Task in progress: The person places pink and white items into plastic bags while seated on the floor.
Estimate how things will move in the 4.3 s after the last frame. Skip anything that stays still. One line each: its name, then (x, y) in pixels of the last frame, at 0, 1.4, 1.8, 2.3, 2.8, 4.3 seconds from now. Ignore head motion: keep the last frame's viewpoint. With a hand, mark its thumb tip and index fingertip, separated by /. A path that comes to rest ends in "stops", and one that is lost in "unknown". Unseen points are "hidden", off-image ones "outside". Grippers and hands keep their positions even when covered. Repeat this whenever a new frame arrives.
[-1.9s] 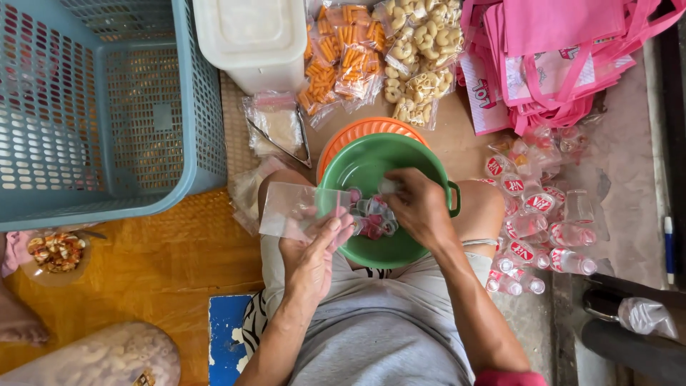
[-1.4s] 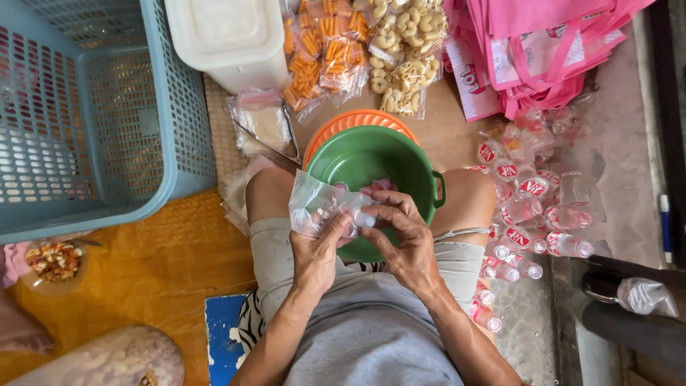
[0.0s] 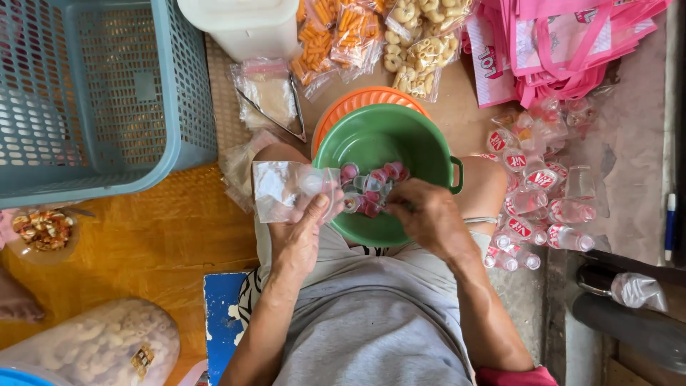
clear zip bag: (297, 192) (310, 198) (291, 192) (306, 187) (320, 196) (345, 198)
white jelly cup: (311, 182) (312, 189) (296, 182) (311, 176) (324, 185) (347, 191)
pink jelly cup: hidden hidden hidden (380, 176) (360, 199) (381, 199)
left hand: (327, 195)/(313, 172) (331, 201)/(316, 181) (311, 191)/(300, 173) (325, 184)/(312, 167) (343, 199)/(328, 180) (373, 196)/(357, 182)
right hand: (388, 207)/(388, 197) (339, 215)/(337, 214) (345, 190)/(342, 189) (371, 187)/(389, 174) (366, 209)/(365, 206) (384, 207)/(389, 194)

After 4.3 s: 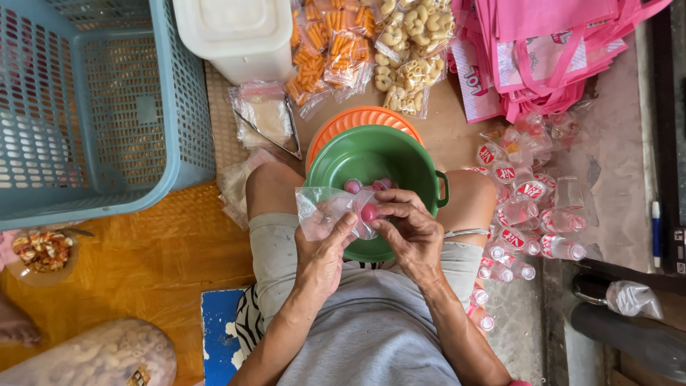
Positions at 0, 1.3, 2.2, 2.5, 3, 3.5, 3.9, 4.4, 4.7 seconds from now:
clear zip bag: (334, 213) (317, 210) (317, 209) (319, 211) (323, 210) (326, 212) (324, 210) (316, 211) (302, 209)
white jelly cup: (337, 206) (321, 202) (322, 201) (322, 203) (323, 202) (325, 203) (308, 201) (298, 202) (285, 198)
pink jelly cup: (369, 213) (342, 203) (342, 207) (345, 208) (357, 213) (348, 207) (332, 201) (320, 203) (306, 199)
left hand: (361, 210)/(346, 198) (344, 207)/(328, 192) (337, 205)/(324, 193) (338, 208)/(326, 197) (339, 209)/(324, 196) (348, 212)/(327, 195) (332, 210)/(318, 191) (320, 206)/(310, 188) (311, 205)/(296, 188)
right hand: (371, 221)/(376, 209) (351, 210)/(346, 196) (345, 217)/(340, 198) (348, 220)/(350, 205) (362, 222)/(367, 207) (357, 218)/(359, 215) (353, 214)/(349, 222) (346, 218)/(324, 222) (363, 213)/(356, 202)

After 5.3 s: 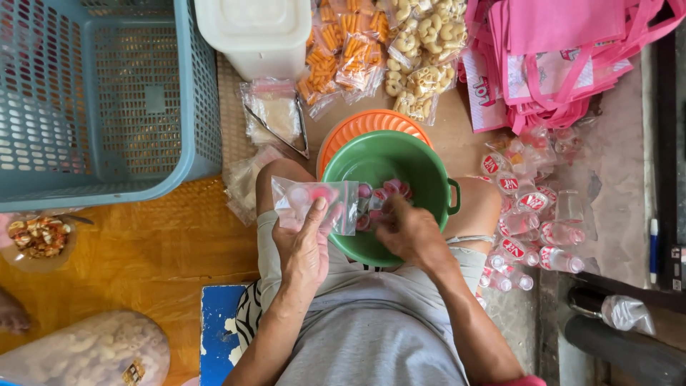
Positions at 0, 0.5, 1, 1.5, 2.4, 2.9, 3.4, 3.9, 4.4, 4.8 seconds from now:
clear zip bag: (315, 206) (331, 205) (336, 206) (343, 205) (369, 221) (377, 223) (378, 224) (390, 228) (393, 230) (398, 236)
white jelly cup: (298, 196) (312, 195) (317, 196) (320, 198) (358, 239) (367, 241) (371, 242) hidden hidden hidden
pink jelly cup: (319, 196) (334, 196) (339, 196) (345, 197) (359, 223) (369, 225) (372, 226) (379, 231) (386, 236) (386, 243)
pink jelly cup: hidden (370, 210) (357, 214) (360, 209) (376, 223) (385, 225) (387, 226) (401, 239) (400, 238) (402, 244)
left hand: (327, 199)/(309, 183) (341, 199)/(325, 185) (345, 197)/(332, 186) (339, 206)/(333, 186) (355, 204)/(363, 214) (366, 204)/(372, 215) (365, 210)/(372, 213) (399, 231)/(381, 188) (374, 232)/(365, 199) (370, 232)/(368, 215)
right hand: (375, 230)/(384, 214) (377, 203)/(376, 202) (354, 223)/(359, 218) (367, 214)/(358, 217) (397, 206)/(408, 191) (389, 212)/(405, 191) (400, 208)/(415, 195) (408, 219)/(429, 211) (416, 221)/(440, 220) (414, 243)/(430, 214)

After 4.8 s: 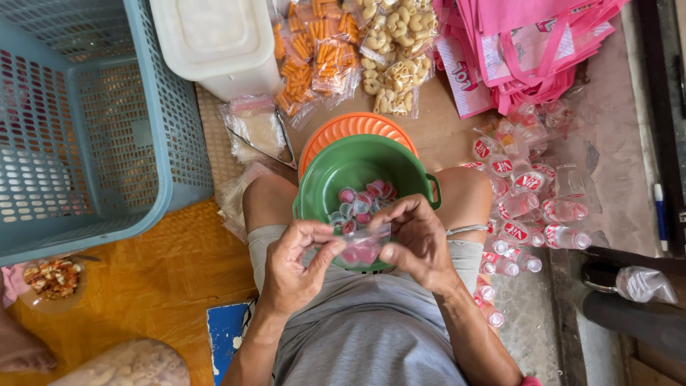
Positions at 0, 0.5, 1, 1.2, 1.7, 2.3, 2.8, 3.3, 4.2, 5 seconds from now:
clear zip bag: (362, 246) (359, 241) (354, 253) (355, 261) (375, 266) (391, 260) (398, 248) (396, 251) (394, 253) (392, 256)
pink jelly cup: (352, 254) (350, 259) (348, 265) (348, 267) (364, 270) (383, 261) (390, 255) (390, 257) (389, 261) (385, 264)
pink jelly cup: (368, 253) (362, 256) (357, 258) (363, 268) (378, 272) (398, 261) (406, 255) (405, 259) (403, 261) (392, 261)
left hand: (336, 245)/(331, 228) (353, 247)/(353, 242) (342, 244)/(347, 241) (343, 246)/(349, 244) (364, 239)/(366, 243) (378, 235)/(381, 233) (387, 230)/(386, 229) (404, 245)/(383, 233) (374, 246)/(356, 237) (388, 237)/(389, 237)
right hand: (378, 251)/(393, 219) (360, 244)/(378, 231) (360, 246)/(373, 239) (372, 250)/(388, 243) (397, 256)/(411, 230) (403, 233)/(421, 234) (421, 231)/(441, 228) (419, 237)/(442, 233) (416, 235)/(412, 244) (396, 240)/(408, 224)

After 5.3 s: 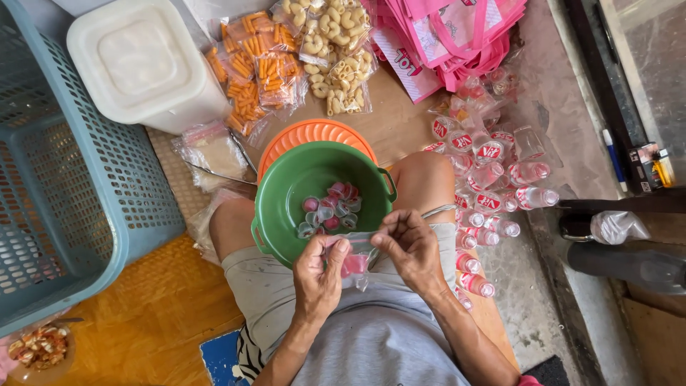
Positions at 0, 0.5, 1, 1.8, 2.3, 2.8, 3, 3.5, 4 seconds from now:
clear zip bag: (355, 258) (368, 253) (370, 248) hidden hidden hidden hidden hidden hidden
green plastic basin: (323, 207) (323, 207) (323, 207) (323, 207) (310, 201) (319, 198) stops
pink jelly cup: (347, 266) (362, 260) (364, 253) hidden hidden hidden hidden hidden hidden
pink jelly cup: (359, 263) (376, 256) (377, 248) hidden hidden hidden hidden hidden hidden
left hand: (343, 243)/(349, 245) (350, 233)/(365, 233) (356, 228)/(357, 233) (196, 239)/(196, 230) (197, 235)/(194, 229) (217, 223)/(209, 218) (206, 216)/(209, 219) (194, 240)/(193, 238) (210, 237)/(207, 234)
right hand: (375, 237)/(386, 223) (385, 230)/(374, 242) (385, 221)/(373, 234) (471, 170)/(467, 155) (363, 219)/(380, 185) (409, 226)/(417, 206) (417, 226)/(416, 207) (426, 224)/(417, 207) (420, 231)/(413, 214)

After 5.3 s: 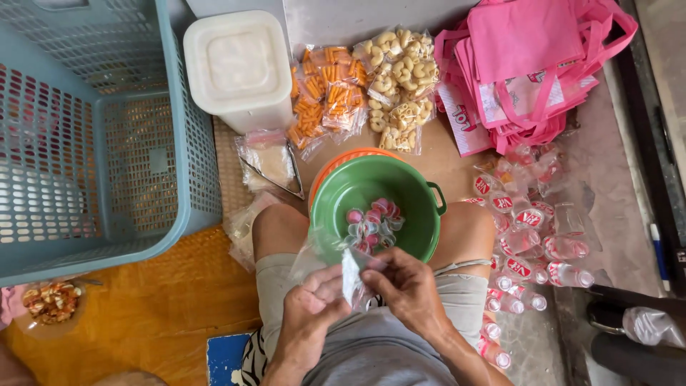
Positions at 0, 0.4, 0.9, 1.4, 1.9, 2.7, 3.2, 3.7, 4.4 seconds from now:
clear zip bag: (334, 270) (303, 246) (308, 237) (321, 248) (322, 269) (309, 255) (321, 252) (319, 252) (307, 256)
pink jelly cup: hidden hidden (378, 238) (348, 251) (345, 258) (321, 244) (328, 243) (325, 245) (322, 242)
pink jelly cup: hidden hidden hidden (392, 212) (392, 212) (378, 230) (369, 242) (342, 249) (331, 258)
left hand: (349, 307)/(349, 268) (330, 255)/(316, 246) (335, 245)/(335, 244) (349, 262)/(346, 245) (354, 279)/(338, 246) (318, 255)/(318, 233) (331, 253)/(321, 234) (329, 251)/(320, 231) (323, 251)/(316, 228)
right hand: (364, 275)/(367, 271) (390, 208)/(380, 205) (380, 241)/(388, 238) (367, 280)/(352, 270) (346, 269)/(357, 268) (392, 209)/(389, 216) (371, 248)/(365, 225) (355, 254)/(350, 242) (355, 256)/(337, 250)

